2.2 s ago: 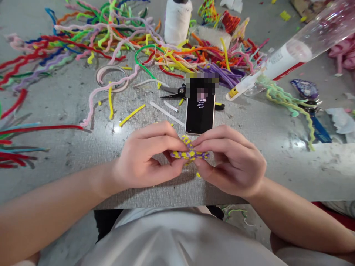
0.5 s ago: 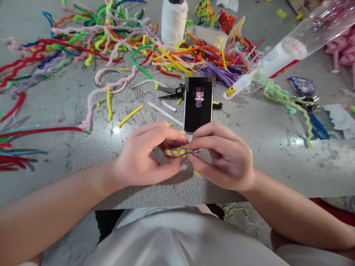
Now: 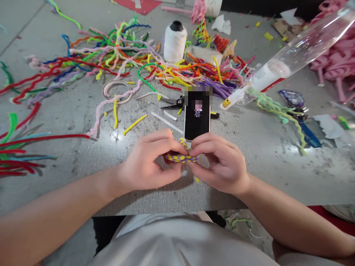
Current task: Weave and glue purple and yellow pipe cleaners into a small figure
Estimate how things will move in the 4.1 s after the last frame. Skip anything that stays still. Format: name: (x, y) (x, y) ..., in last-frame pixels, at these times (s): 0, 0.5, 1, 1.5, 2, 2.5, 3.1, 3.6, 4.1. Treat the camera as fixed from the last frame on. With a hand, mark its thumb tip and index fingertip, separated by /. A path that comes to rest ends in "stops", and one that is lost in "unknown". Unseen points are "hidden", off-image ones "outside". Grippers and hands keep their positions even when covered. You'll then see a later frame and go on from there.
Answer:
purple and yellow woven pipe cleaner figure: (181, 157) (181, 158) (180, 156) (178, 142) (180, 146) stops
left hand: (177, 158)/(186, 156) (177, 159)/(185, 157) (177, 158)/(184, 155) (177, 143)/(176, 140) (180, 150)/(177, 141) (180, 151)/(178, 143) (180, 149)/(177, 139) (183, 151)/(176, 142) (183, 151)/(177, 141)
right hand: (187, 160)/(190, 159) (190, 161)/(189, 158) (189, 158)/(189, 157) (189, 150)/(188, 148) (188, 150)/(188, 150) (190, 148)/(190, 152) (206, 123)/(212, 132) (199, 126)/(214, 129) (200, 123)/(211, 130)

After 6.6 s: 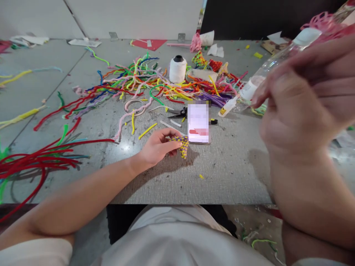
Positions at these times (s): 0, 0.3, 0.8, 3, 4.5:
purple and yellow woven pipe cleaner figure: (183, 144) (181, 142) (183, 143) (174, 139) (177, 141)
smartphone: (198, 123) (198, 123) (198, 123) hidden (246, 129)

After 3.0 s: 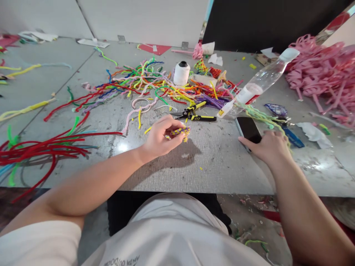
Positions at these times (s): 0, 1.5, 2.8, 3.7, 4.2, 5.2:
purple and yellow woven pipe cleaner figure: (180, 133) (182, 135) (181, 135) (182, 135) (183, 139) (183, 139)
left hand: (184, 134)/(183, 131) (183, 136)/(184, 134) (181, 135)/(183, 133) (182, 136)/(184, 134) (182, 140)/(185, 137) (183, 141)/(185, 138)

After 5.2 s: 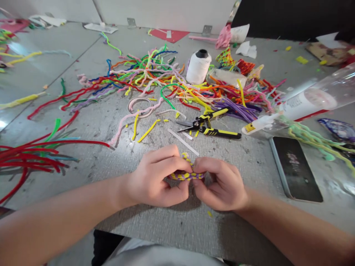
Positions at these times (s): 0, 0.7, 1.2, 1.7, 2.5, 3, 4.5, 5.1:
purple and yellow woven pipe cleaner figure: (187, 175) (188, 176) (186, 171) (192, 165) (193, 166) stops
left hand: (187, 177)/(190, 173) (188, 178)/(191, 174) (187, 173)/(189, 170) (189, 169)/(188, 164) (190, 169)/(189, 166) (190, 170)/(189, 166) (191, 172)/(188, 171) (190, 172)/(189, 170)
right hand: (195, 176)/(194, 176) (196, 178)/(194, 177) (194, 173)/(191, 170) (199, 168)/(197, 168) (195, 169)/(195, 167) (195, 168)/(195, 167) (196, 171)/(195, 170) (196, 171)/(195, 170)

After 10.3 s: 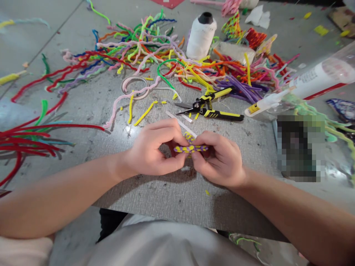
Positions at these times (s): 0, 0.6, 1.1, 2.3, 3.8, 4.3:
purple and yellow woven pipe cleaner figure: (191, 148) (191, 148) (191, 148) (190, 140) (190, 145) (184, 139)
left hand: (186, 152)/(185, 150) (186, 153)/(185, 149) (184, 152)/(185, 149) (186, 144)/(184, 140) (190, 154)/(189, 147) (185, 143)/(181, 140)
right hand: (193, 151)/(193, 148) (193, 151)/(194, 149) (193, 152)/(194, 149) (199, 142)/(198, 139) (193, 148)/(193, 150) (195, 146)/(192, 140)

